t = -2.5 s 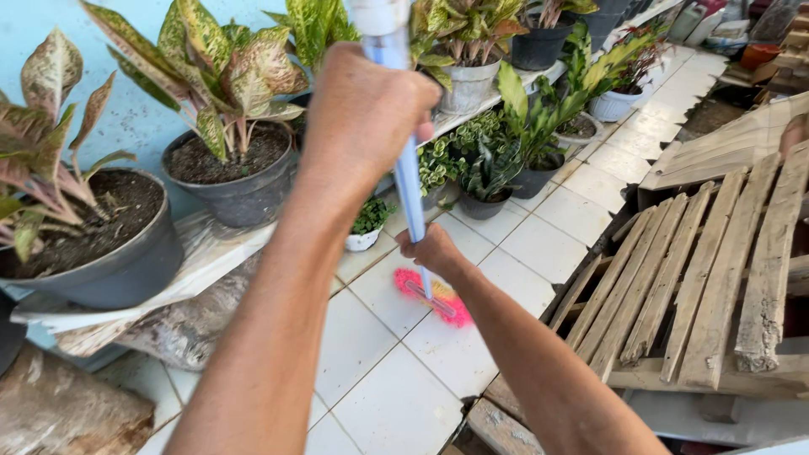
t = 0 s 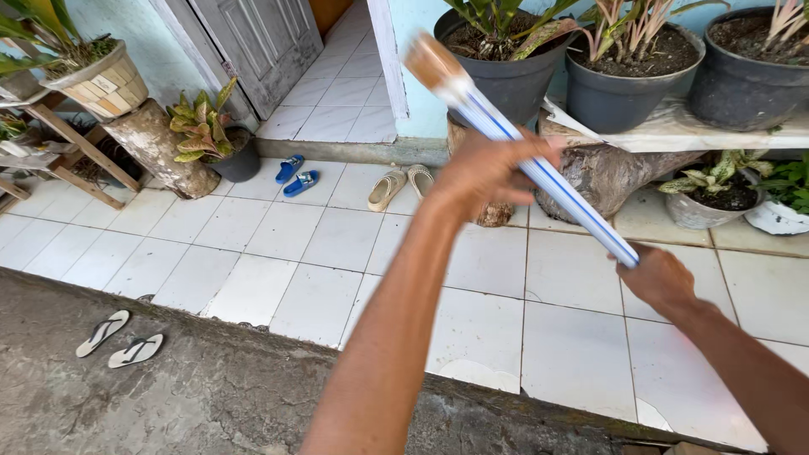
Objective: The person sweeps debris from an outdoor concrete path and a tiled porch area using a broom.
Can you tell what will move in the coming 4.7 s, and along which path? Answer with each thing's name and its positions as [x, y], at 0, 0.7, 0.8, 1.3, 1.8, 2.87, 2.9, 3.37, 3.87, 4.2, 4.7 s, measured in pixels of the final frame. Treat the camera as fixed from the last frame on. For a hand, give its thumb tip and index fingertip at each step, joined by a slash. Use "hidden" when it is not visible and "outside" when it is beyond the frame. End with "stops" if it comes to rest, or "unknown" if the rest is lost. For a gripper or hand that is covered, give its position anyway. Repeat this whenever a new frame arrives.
broom with pink bristles and blue striped handle: [584, 215] [212, 274] [199, 251] [201, 218] outside outside outside outside outside [54, 195] outside
left hand: [565, 142]/[556, 154] [85, 108]/[95, 116] [11, 116]/[32, 127] [39, 156]/[61, 162] outside outside outside outside outside outside outside
right hand: [615, 265]/[609, 254] [217, 318]/[207, 308] [237, 283]/[222, 273] [269, 240]/[264, 222] [51, 282]/[39, 279] outside outside [46, 248]/[45, 244] outside [115, 206]/[112, 200] outside

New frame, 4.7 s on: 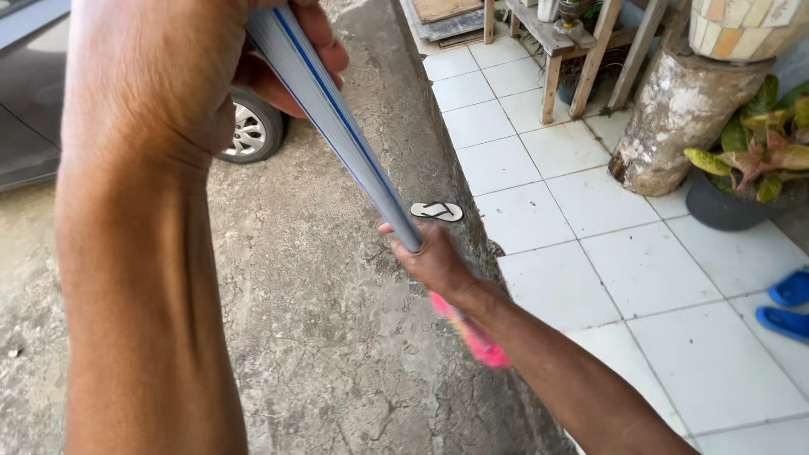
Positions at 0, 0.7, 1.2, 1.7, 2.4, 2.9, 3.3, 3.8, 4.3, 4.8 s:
broom with pink bristles and blue striped handle: [389, 206] outside outside outside [270, 411] [287, 280] [270, 233] [291, 200] [215, 138] [233, 168]
right hand: [392, 243]/[382, 233] outside outside outside/[328, 451] [313, 408]/[315, 393] [343, 314]/[345, 302] [289, 267]/[290, 261] [343, 243]/[345, 241] [243, 181]/[246, 176] [274, 215]/[271, 214]

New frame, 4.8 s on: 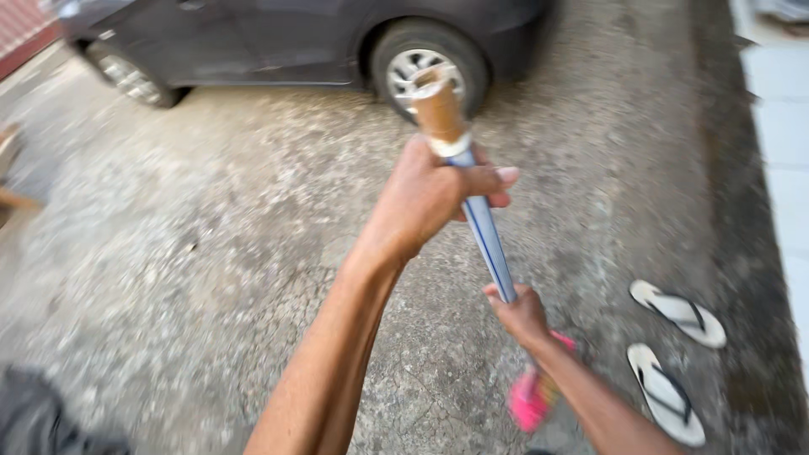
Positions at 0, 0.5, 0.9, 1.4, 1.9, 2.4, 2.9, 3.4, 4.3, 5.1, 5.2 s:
broom with pink bristles and blue striped handle: [494, 262] [265, 353] outside outside outside outside outside [164, 395] [322, 240] [453, 191] [425, 167]
left hand: [505, 175]/[490, 183] outside unknown
right hand: [493, 300]/[488, 293] [318, 360]/[319, 351] outside outside outside outside outside [227, 383]/[227, 381] [324, 267]/[325, 258] [463, 238]/[462, 232] [425, 214]/[427, 215]

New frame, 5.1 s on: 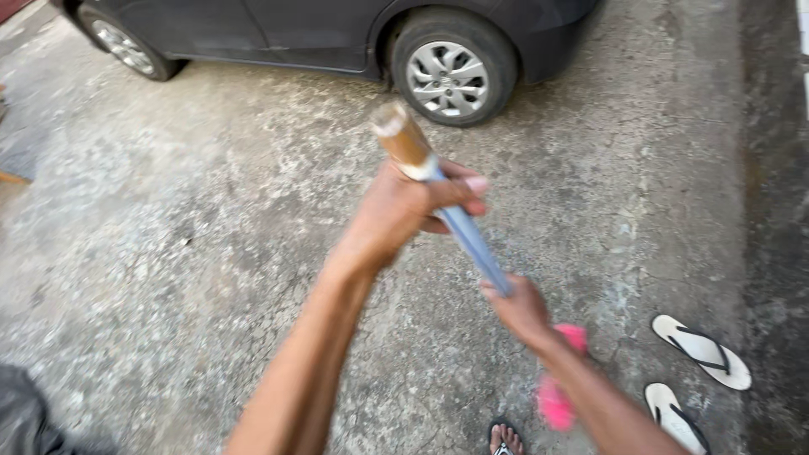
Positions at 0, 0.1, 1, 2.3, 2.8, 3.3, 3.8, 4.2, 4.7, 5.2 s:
broom with pink bristles and blue striped handle: [484, 259] [454, 232] [759, 295] [660, 145] [526, 45] [639, 73] [609, 7] outside [591, 6] outside
left hand: [478, 185]/[472, 185] [474, 143]/[463, 150] outside [674, 53]/[659, 77] outside outside outside outside outside outside
right hand: [485, 293]/[483, 284] [444, 265]/[445, 264] [699, 338]/[697, 333] [644, 190]/[647, 181] [491, 114]/[490, 110] [630, 134]/[629, 129] [557, 81]/[551, 80] [640, 45]/[630, 42] [563, 84]/[555, 82] [512, 42]/[506, 39]

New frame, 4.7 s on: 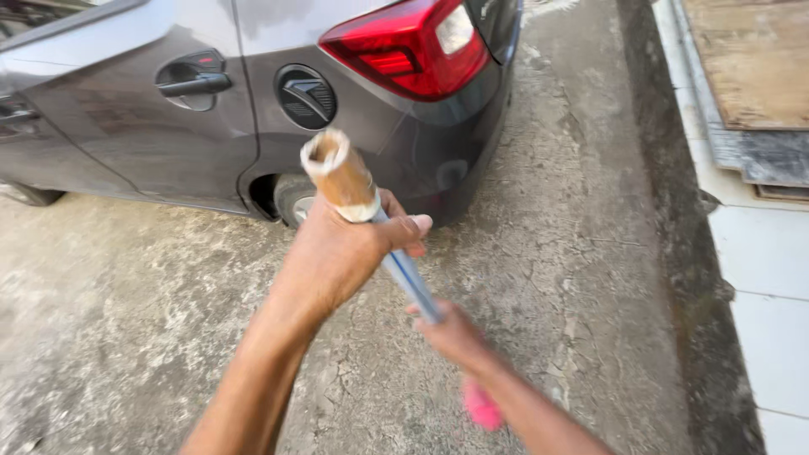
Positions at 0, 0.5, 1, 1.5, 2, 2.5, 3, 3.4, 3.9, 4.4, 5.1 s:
broom with pink bristles and blue striped handle: [417, 291] [310, 252] [316, 254] [457, 121] [654, 33] outside outside [549, 23] [533, 23] [521, 110] [492, 139]
left hand: [425, 226]/[408, 242] [224, 144]/[218, 164] [302, 158]/[289, 170] outside outside outside outside outside outside [567, 17]/[545, 39] outside/[495, 33]
right hand: [424, 327]/[417, 317] [346, 292]/[342, 282] [321, 294]/[319, 289] [444, 195]/[440, 189] [619, 105]/[616, 101] [574, 78]/[573, 73] [551, 43]/[550, 45] [529, 89]/[518, 91] [516, 111]/[500, 113] [505, 159]/[490, 156] [483, 202]/[473, 203]

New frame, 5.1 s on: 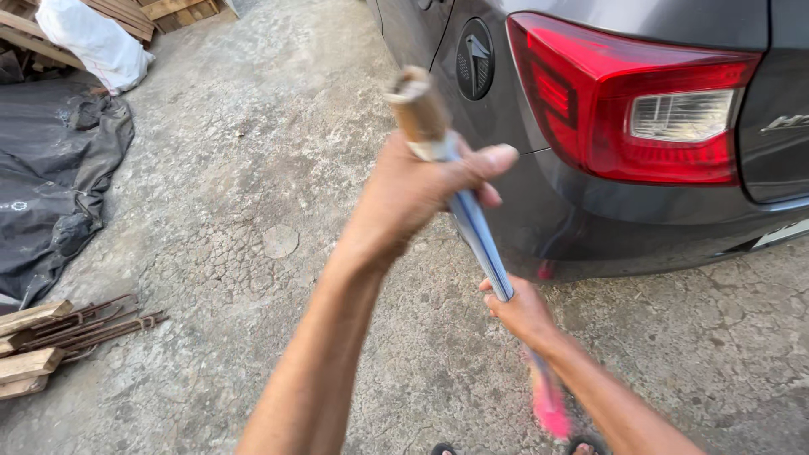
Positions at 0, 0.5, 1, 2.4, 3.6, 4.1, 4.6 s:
broom with pink bristles and blue striped handle: [489, 259] [496, 221] [579, 277] [182, 136] [136, 203] [106, 198] outside
left hand: [513, 154]/[480, 174] [610, 13]/[553, 57] [587, 241]/[569, 253] outside [88, 47]/[96, 75] outside outside
right hand: [481, 295]/[478, 286] [473, 267]/[465, 261] [573, 295]/[579, 288] [242, 214]/[233, 214] [166, 274]/[148, 275] [175, 222]/[166, 221] [39, 338]/[40, 340]

